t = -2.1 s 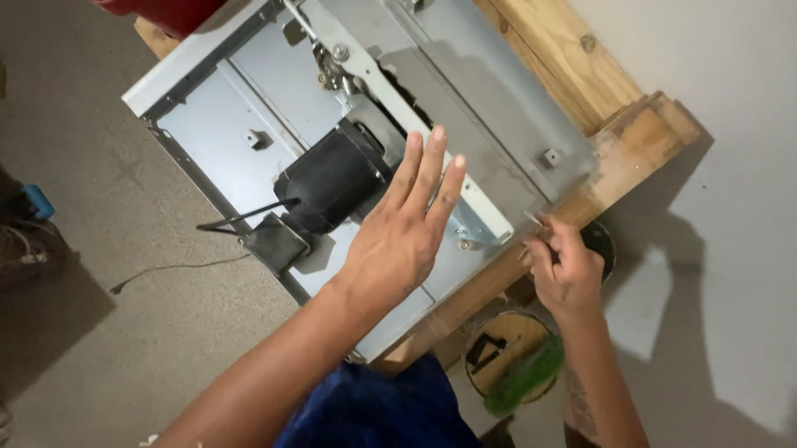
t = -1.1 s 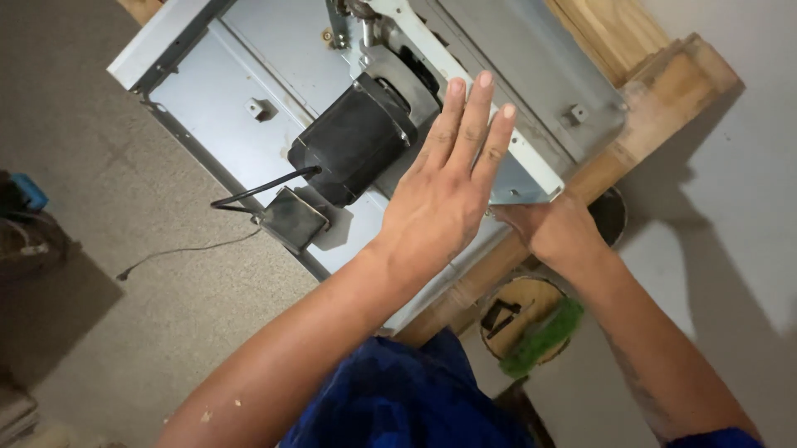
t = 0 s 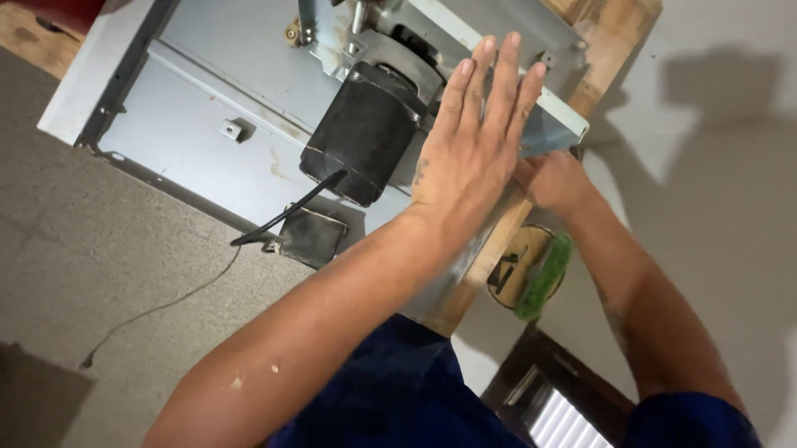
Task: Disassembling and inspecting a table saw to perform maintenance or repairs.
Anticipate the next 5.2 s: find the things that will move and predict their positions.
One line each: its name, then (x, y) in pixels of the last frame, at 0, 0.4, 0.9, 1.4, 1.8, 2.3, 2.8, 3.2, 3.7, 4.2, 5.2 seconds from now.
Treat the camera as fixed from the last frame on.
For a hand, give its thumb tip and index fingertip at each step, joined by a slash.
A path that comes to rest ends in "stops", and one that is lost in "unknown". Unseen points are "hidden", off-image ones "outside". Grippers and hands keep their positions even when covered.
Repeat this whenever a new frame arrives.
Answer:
silver hex key: hidden hidden (498, 167) hidden hidden hidden hidden hidden hidden outside outside
black saw motor with metal mounting bracket: (392, 85) (391, 82) (400, 78) (395, 69) (399, 73) (400, 75) (396, 77) (401, 75) (399, 70) (388, 45) (380, 35)
left hand: (504, 128)/(542, 66) (502, 119)/(539, 61) (489, 123)/(530, 62) (483, 117)/(528, 45) (472, 116)/(522, 66) (463, 118)/(524, 65) (478, 112)/(528, 52) (480, 102)/(527, 51) (487, 116)/(530, 48) (515, 67)/(522, 13) outside
right hand: (521, 175)/(521, 171) (500, 179)/(505, 190) (512, 190)/(507, 177) (551, 152)/(548, 158) (524, 134)/(522, 131) (543, 143)/(537, 142) (516, 158)/(522, 170) (509, 151)/(512, 161) (560, 136)/(553, 153) outside outside/(472, 27)

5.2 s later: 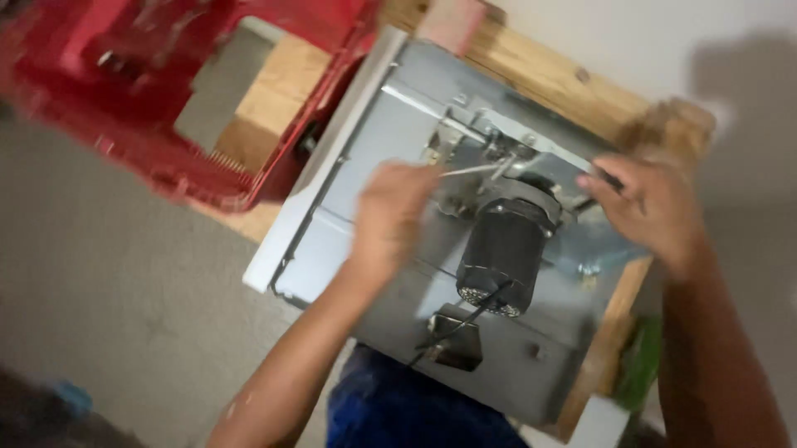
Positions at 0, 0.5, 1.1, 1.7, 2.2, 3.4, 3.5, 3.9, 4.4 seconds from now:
silver hex key: (468, 171) (411, 188) (394, 180) (401, 181) (411, 198) (412, 198) (418, 201) (410, 201) (401, 201)
left hand: (432, 186)/(451, 175) (389, 194)/(390, 192) (403, 198)/(409, 191) (399, 193)/(401, 193) (392, 202)/(391, 212) (407, 202)/(401, 212) (406, 206)/(401, 210) (378, 209)/(391, 211) (390, 190)/(396, 184)
right hand: (584, 182)/(601, 197) (581, 166)/(608, 188) (586, 150)/(625, 170) (588, 149)/(632, 174) (584, 150)/(624, 178) unknown

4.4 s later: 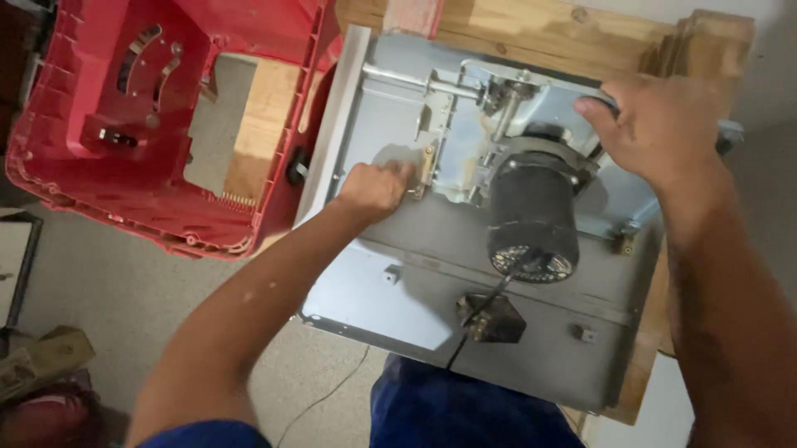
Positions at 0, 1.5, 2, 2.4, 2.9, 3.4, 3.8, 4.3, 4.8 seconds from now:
silver hex key: (408, 192) (426, 139) hidden hidden hidden hidden (406, 129) (404, 138) (423, 151)
left hand: (395, 182)/(400, 174) (418, 151)/(412, 161) (415, 156)/(413, 166) (451, 75)/(448, 84) (442, 148)/(434, 150) (427, 115)/(443, 100) (414, 126)/(412, 132) (417, 134)/(411, 139) (420, 145)/(415, 153)
right hand: (583, 106)/(626, 125) (586, 104)/(627, 127) (581, 98)/(627, 121) (584, 114)/(631, 130) (594, 118)/(636, 136) stops

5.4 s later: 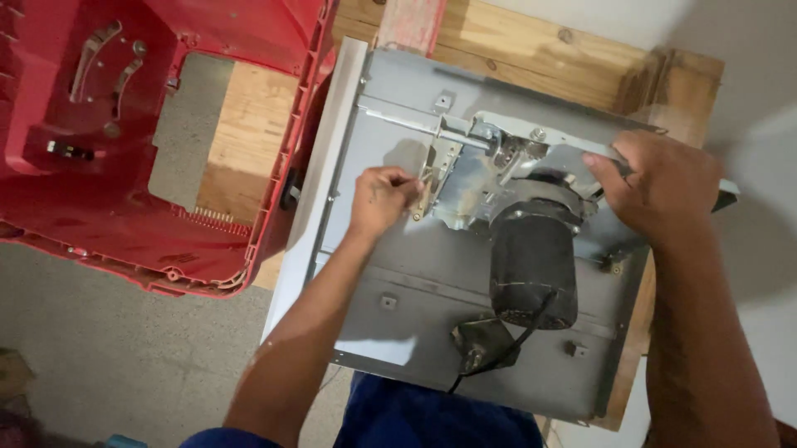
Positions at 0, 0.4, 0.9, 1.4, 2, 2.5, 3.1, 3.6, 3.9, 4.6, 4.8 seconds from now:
silver hex key: (421, 182) (418, 169) (412, 165) hidden hidden hidden hidden hidden hidden (403, 370) (430, 409)
black saw motor with metal mounting bracket: (538, 204) (536, 206) (536, 205) (534, 214) (540, 209) (539, 205) (532, 216) (524, 236) (534, 212) (526, 233) (522, 246)
left hand: (418, 185)/(419, 196) (419, 173)/(413, 174) (418, 170)/(403, 161) (430, 157)/(437, 165) (448, 179)/(448, 171) (442, 177)/(449, 157) (442, 152)/(447, 165) (470, 153)/(464, 156) (414, 103)/(413, 113) (407, 374)/(410, 392) (435, 416)/(439, 433)
right hand: (594, 157)/(639, 181) (591, 157)/(636, 181) (590, 157)/(632, 182) (588, 159)/(630, 183) (591, 159)/(626, 178) (590, 155)/(626, 178) (591, 173)/(631, 201) (597, 213)/(607, 222) (601, 185)/(620, 198) (591, 214)/(627, 232) (599, 229)/(624, 262)

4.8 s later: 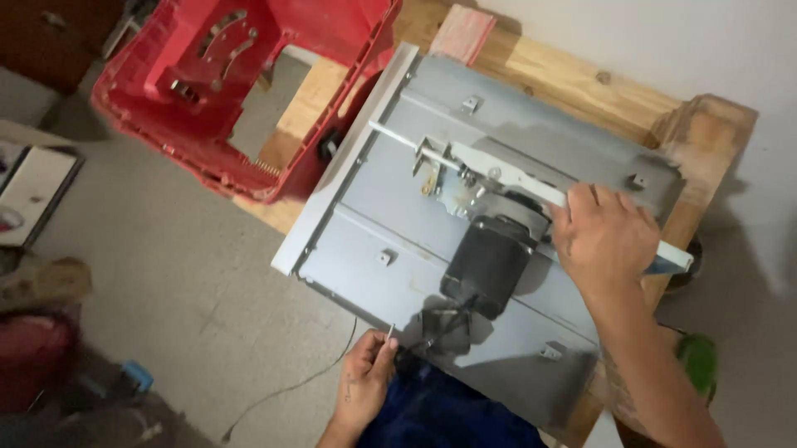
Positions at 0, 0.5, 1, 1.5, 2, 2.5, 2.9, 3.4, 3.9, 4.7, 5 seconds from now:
silver hex key: (390, 333) (403, 368) (399, 369) (396, 369) (376, 348) (486, 406) (473, 436) outside outside outside outside
black saw motor with metal mounting bracket: (507, 220) (499, 230) (499, 232) stops
left hand: (392, 339)/(392, 357) (407, 378)/(412, 391) (403, 376)/(407, 391) (402, 373)/(405, 388) (370, 363)/(377, 367) (452, 402)/(498, 390) (532, 426)/(539, 435) outside outside outside outside
right hand: (564, 196)/(580, 225) (564, 226)/(570, 240) (556, 234)/(569, 246) (558, 249)/(577, 241) (619, 324)/(678, 280) (575, 408)/(580, 400) (550, 428)/(553, 432) outside outside outside outside

